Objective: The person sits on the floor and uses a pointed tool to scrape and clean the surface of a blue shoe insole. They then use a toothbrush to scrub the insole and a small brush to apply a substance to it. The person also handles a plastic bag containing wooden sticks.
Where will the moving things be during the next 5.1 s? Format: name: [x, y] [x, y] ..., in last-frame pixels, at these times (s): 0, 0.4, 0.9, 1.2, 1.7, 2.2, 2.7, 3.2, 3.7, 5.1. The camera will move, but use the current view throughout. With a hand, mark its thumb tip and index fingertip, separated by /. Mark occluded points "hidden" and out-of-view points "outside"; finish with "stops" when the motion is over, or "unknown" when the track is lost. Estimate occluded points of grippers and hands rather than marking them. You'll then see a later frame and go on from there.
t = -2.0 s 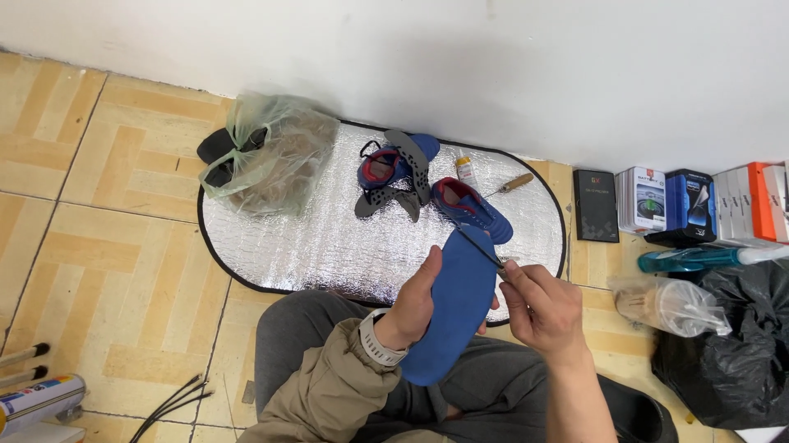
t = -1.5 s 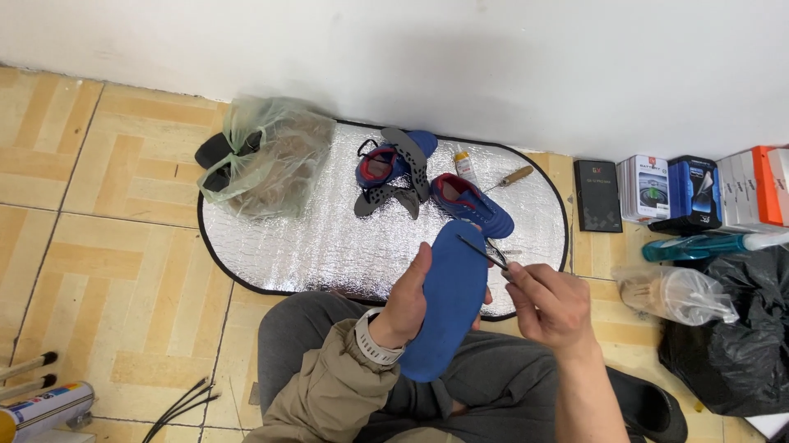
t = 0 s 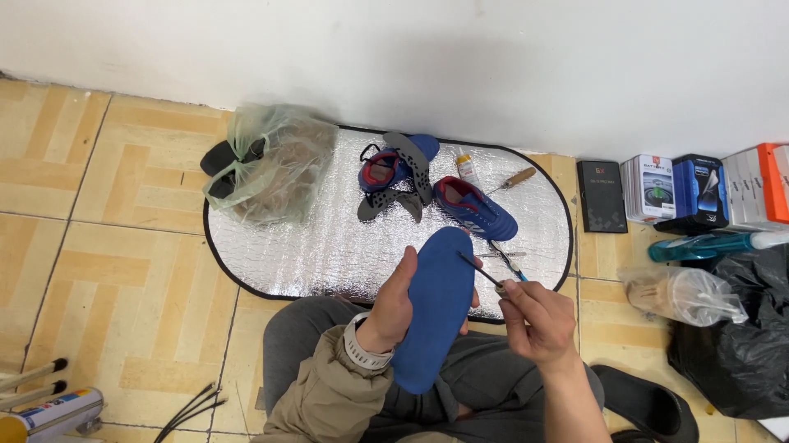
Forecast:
blue shoe insole: [436, 308] [431, 290] [435, 273] [438, 274] [445, 274] [446, 277] [445, 278] [447, 276] [446, 290] [410, 262]
pointed tool with wooden handle and dark shaft: [494, 282] [482, 292] [433, 305] [430, 306] [437, 299] [435, 312] [435, 309] [439, 300] [454, 300] [478, 279]
left hand: [408, 246]/[463, 234] [407, 245]/[454, 224] [403, 250]/[435, 206] [407, 250]/[440, 208] [419, 259]/[448, 217] [416, 263]/[448, 219] [419, 265]/[450, 219] [417, 258]/[451, 217] [416, 262]/[476, 254] [370, 215]/[412, 206]
right hand: [505, 293]/[502, 281] [488, 307]/[491, 290] [438, 329]/[442, 304] [434, 328]/[442, 306] [440, 319]/[448, 297] [438, 335]/[446, 313] [435, 329]/[445, 307] [440, 319]/[448, 301] [453, 317]/[464, 299] [502, 268]/[509, 264]

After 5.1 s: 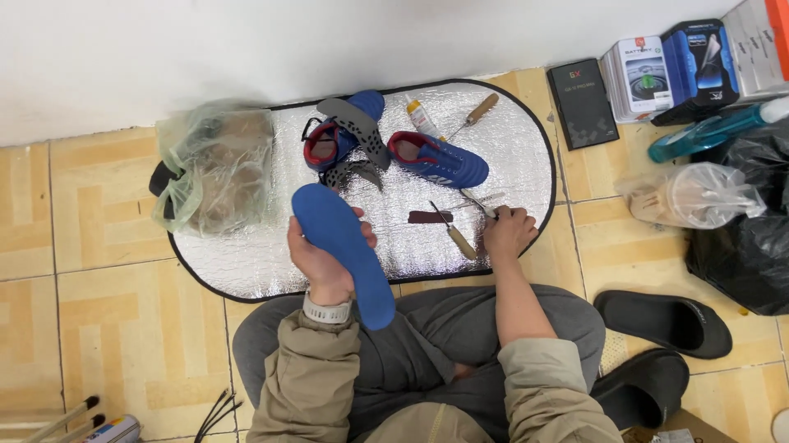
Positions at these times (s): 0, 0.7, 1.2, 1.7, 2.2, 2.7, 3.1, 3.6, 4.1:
blue shoe insole: [349, 250] [408, 309] [423, 332] [403, 317] [415, 326] [412, 331] [418, 340] [420, 347] [422, 350]
blue and white toothbrush: [488, 212] [460, 271] [468, 277] [463, 328] [480, 273] [475, 302] [470, 310] [501, 257] [473, 311]
left hand: [290, 213]/[338, 191] [355, 253]/[417, 246] [383, 267]/[446, 270] [367, 257]/[419, 247] [388, 261]/[432, 266] [387, 268]/[431, 275] [398, 279]/[443, 290] [394, 285]/[441, 306] [400, 287]/[451, 303]
right hand: [490, 219]/[496, 214] [466, 273]/[468, 271] [468, 283]/[474, 277] [465, 329]/[470, 323] [485, 280]/[488, 270] [474, 301]/[480, 292] [470, 308]/[474, 300] [497, 263]/[507, 254] [467, 307]/[472, 297]

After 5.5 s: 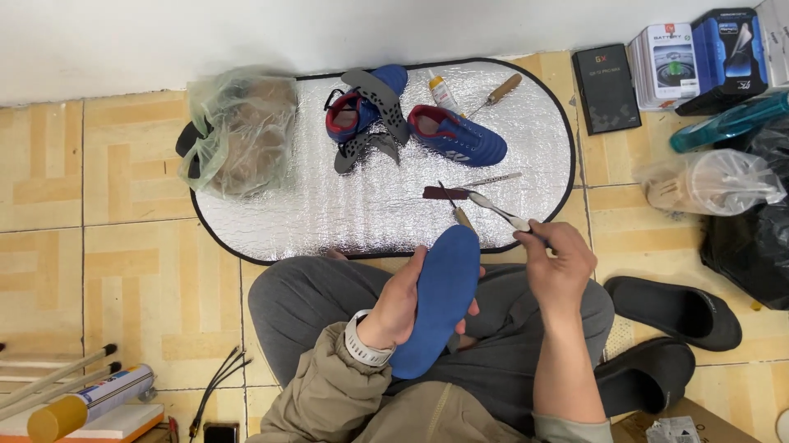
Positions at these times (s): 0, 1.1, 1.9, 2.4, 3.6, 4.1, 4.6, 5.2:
blue and white toothbrush: [518, 223] [543, 239] [506, 288] [529, 250] [527, 233] [476, 261] [511, 232] [478, 263]
left hand: [417, 235]/[474, 269] [445, 284]/[431, 251] [454, 276]/[446, 248] [450, 272]/[442, 243] [445, 275]/[440, 239] [448, 269]/[440, 230] stops
right hand: [515, 231]/[527, 226] [542, 250]/[551, 247] [501, 295]/[509, 289] [531, 261]/[536, 259] [523, 242]/[530, 238] [471, 262]/[478, 257] [506, 244]/[512, 240] [471, 265]/[479, 258]

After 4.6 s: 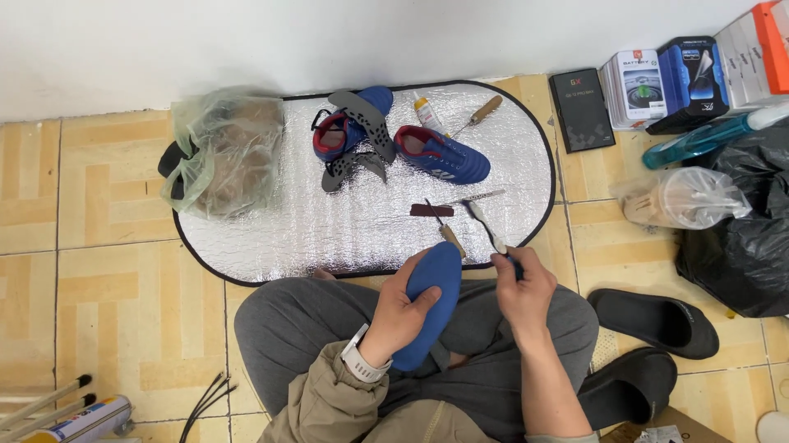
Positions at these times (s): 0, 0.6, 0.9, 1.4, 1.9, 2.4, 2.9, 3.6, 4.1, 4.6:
blue shoe insole: [432, 305] [434, 302] [432, 295] [428, 296] [428, 298] [411, 272] [463, 281] [424, 289] [422, 297] [441, 327]
blue and white toothbrush: [499, 245] [468, 276] [472, 279] [489, 266] [490, 264] [486, 286] [558, 202] [493, 272] [500, 240] [527, 241]
left hand: [438, 283]/[434, 246] [438, 283]/[435, 248] [433, 278]/[431, 247] [432, 275]/[427, 247] [431, 277]/[428, 253] [380, 249]/[382, 238] [375, 268]/[440, 263] [370, 268]/[447, 296] [392, 289]/[437, 257] [429, 311]/[473, 278]
right hand: [494, 256]/[500, 253] [462, 278]/[469, 271] [468, 285]/[477, 276] [490, 270]/[494, 267] [489, 264]/[496, 260] [459, 304]/[457, 284] [517, 212]/[508, 210] [494, 275]/[495, 267] [506, 255]/[509, 241] [496, 258]/[493, 262]

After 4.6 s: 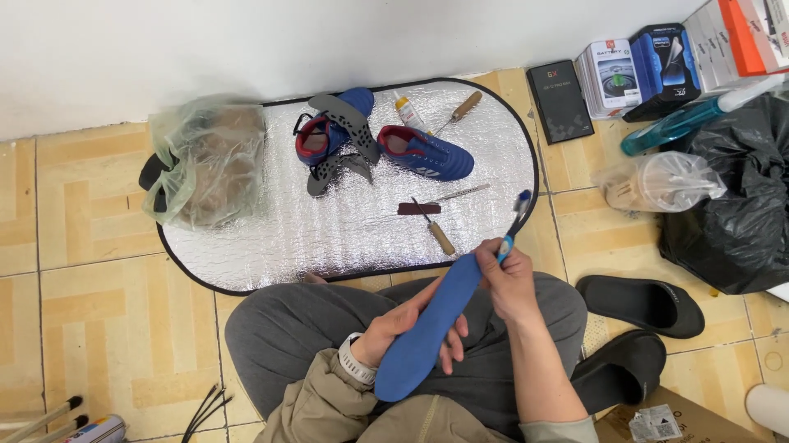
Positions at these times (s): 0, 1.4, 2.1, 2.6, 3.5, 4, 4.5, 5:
blue shoe insole: [430, 325] [417, 334] [408, 340] [408, 338] [414, 332] stops
blue and white toothbrush: [510, 234] [480, 279] [483, 263] [476, 273] [476, 257] [482, 243] [474, 246] [472, 249]
left hand: [417, 309]/[460, 274] [409, 284]/[449, 294] [405, 287]/[443, 304] [403, 283]/[437, 306] [407, 282]/[438, 320] [407, 284]/[439, 312] [403, 285]/[438, 309] [405, 286]/[440, 299]
right hand: [481, 253]/[478, 257] [480, 281]/[478, 278] [481, 262]/[478, 256] [473, 271]/[469, 268] [477, 257]/[475, 252] [484, 249]/[483, 242] [479, 252]/[478, 249] [477, 253]/[474, 250]

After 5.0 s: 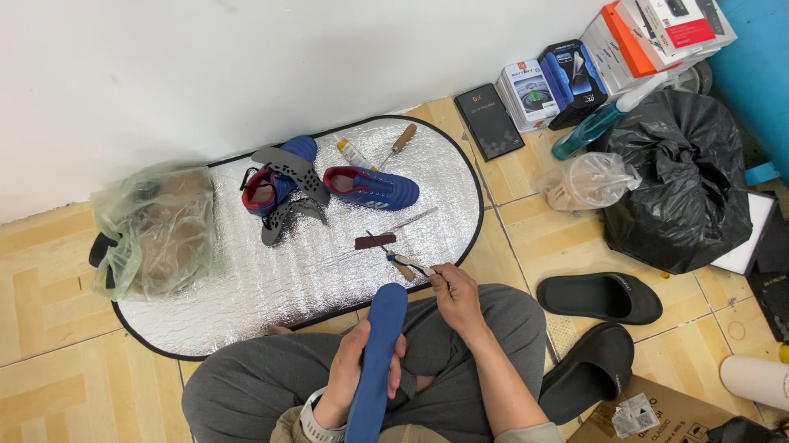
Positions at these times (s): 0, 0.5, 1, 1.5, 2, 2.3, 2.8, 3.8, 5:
blue shoe insole: [375, 363] [376, 362] [377, 361] [382, 344] [359, 330] [358, 332] [356, 339] [362, 348] [359, 354]
blue and white toothbrush: [427, 272] [425, 273] [425, 272] [431, 269] [402, 291] [395, 295] [392, 306] [407, 294] [436, 234]
left hand: [359, 321]/[397, 328] [360, 321]/[397, 333] [362, 321]/[397, 336] [354, 320]/[389, 291] [311, 299]/[356, 258] [311, 299]/[378, 289] [312, 295]/[382, 295] [330, 293]/[383, 317] [335, 294]/[379, 320]
right hand: [431, 275]/[429, 273] [430, 276]/[428, 273] [430, 277]/[426, 272] [435, 278]/[429, 278] [405, 301]/[411, 293] [400, 300]/[401, 299] [394, 308]/[397, 309] [413, 295]/[413, 298] [441, 240]/[444, 237]

